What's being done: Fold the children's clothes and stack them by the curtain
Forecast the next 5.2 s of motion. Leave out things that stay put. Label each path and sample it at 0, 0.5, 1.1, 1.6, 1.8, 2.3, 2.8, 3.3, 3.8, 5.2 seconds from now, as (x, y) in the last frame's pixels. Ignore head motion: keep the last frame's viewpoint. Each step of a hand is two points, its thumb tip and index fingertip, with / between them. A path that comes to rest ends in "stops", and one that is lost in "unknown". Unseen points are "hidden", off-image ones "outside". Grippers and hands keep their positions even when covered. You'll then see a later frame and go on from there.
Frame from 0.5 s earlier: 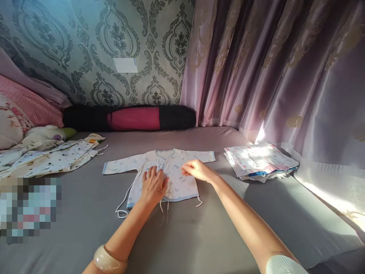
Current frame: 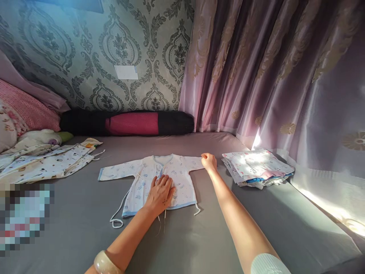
left hand: (172, 187)/(173, 183) (174, 174)/(173, 177) (175, 171)/(174, 172) (186, 168)/(185, 162) (186, 168)/(184, 161) (187, 169)/(184, 159) (186, 169)/(184, 160) (160, 168)/(162, 161) (155, 172)/(157, 165) (158, 174)/(162, 167)
right hand: (204, 157)/(201, 155) (213, 159)/(213, 157) (211, 161)/(212, 160) (211, 160)/(211, 161) (212, 156)/(209, 159) (206, 148)/(200, 149) (192, 150)/(188, 150) (189, 152)/(186, 152) (178, 155)/(178, 154) (162, 169)/(161, 162)

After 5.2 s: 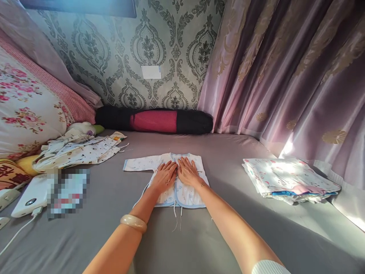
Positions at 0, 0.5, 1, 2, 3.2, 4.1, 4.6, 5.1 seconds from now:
left hand: (175, 172)/(179, 166) (176, 172)/(179, 166) (177, 172)/(180, 165) (171, 170)/(170, 162) (131, 163)/(126, 161) (127, 155)/(128, 156) (139, 142)/(138, 145) (153, 145)/(152, 147)
right hand: (179, 168)/(178, 160) (186, 165)/(190, 158) (190, 163)/(191, 155) (176, 161)/(177, 155) (158, 163)/(161, 155) unknown

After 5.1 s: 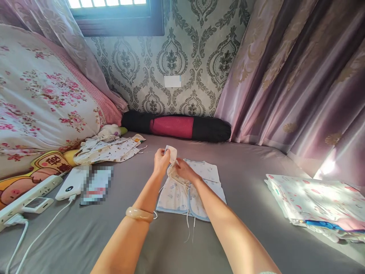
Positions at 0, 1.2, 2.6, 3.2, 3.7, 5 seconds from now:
left hand: (170, 149)/(169, 152) (172, 162)/(175, 157) (189, 171)/(189, 163) (190, 173)/(189, 165) (189, 171)/(186, 164) (187, 204)/(189, 189)

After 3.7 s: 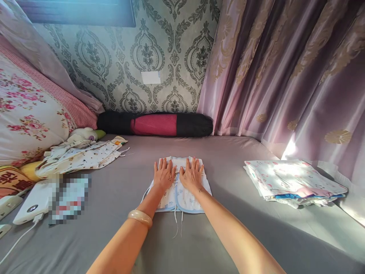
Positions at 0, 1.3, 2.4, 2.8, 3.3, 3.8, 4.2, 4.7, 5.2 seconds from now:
white baby shirt with blue trim: (180, 183) (180, 183) (180, 183) (180, 184) (180, 184) (179, 183) (179, 180) (179, 173) (179, 167)
left hand: (174, 168)/(171, 161) (174, 201)/(175, 185) (169, 210)/(169, 215) (167, 206)/(169, 210) (167, 206)/(171, 203) (141, 204)/(153, 197) (147, 192)/(154, 188) (153, 183)/(159, 175) (159, 169)/(161, 168)
right hand: (182, 168)/(188, 159) (179, 195)/(177, 182) (180, 220)/(175, 202) (180, 216)/(175, 202) (186, 206)/(177, 203) (211, 203)/(196, 194) (206, 191)/(201, 191) (202, 181)/(198, 177) (201, 174)/(196, 169)

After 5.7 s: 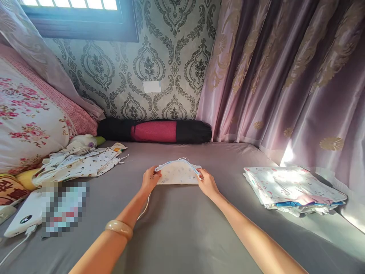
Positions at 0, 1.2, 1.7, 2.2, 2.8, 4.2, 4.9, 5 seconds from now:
left hand: (160, 172)/(161, 171) (158, 165)/(158, 167) (160, 166)/(159, 164) (176, 173)/(177, 167) (177, 173)/(174, 166) (169, 175)/(164, 167) (174, 174)/(171, 167) (175, 175)/(172, 167)
right hand: (198, 175)/(194, 172) (203, 169)/(203, 169) (203, 168)/(200, 165) (180, 172)/(178, 165) (180, 172)/(182, 164) (191, 172)/(196, 165) (186, 172)/(188, 164) (185, 172)/(187, 165)

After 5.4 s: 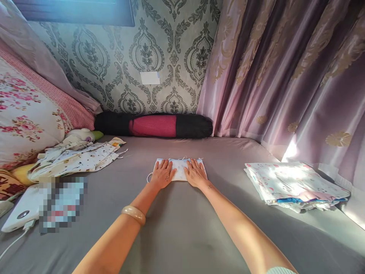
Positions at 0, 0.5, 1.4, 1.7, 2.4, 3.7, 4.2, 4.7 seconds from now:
left hand: (175, 170)/(173, 163) (155, 171)/(157, 165) (149, 175)/(149, 175) (147, 172)/(149, 172) (133, 173)/(132, 167) (155, 178)/(162, 170) (157, 180)/(164, 173) (157, 180)/(163, 174)
right hand: (185, 168)/(187, 161) (176, 170)/(175, 163) (168, 168)/(171, 161) (166, 168)/(169, 160) (157, 169)/(161, 161) (165, 169)/(164, 161) (166, 169)/(165, 162) (176, 168)/(177, 161)

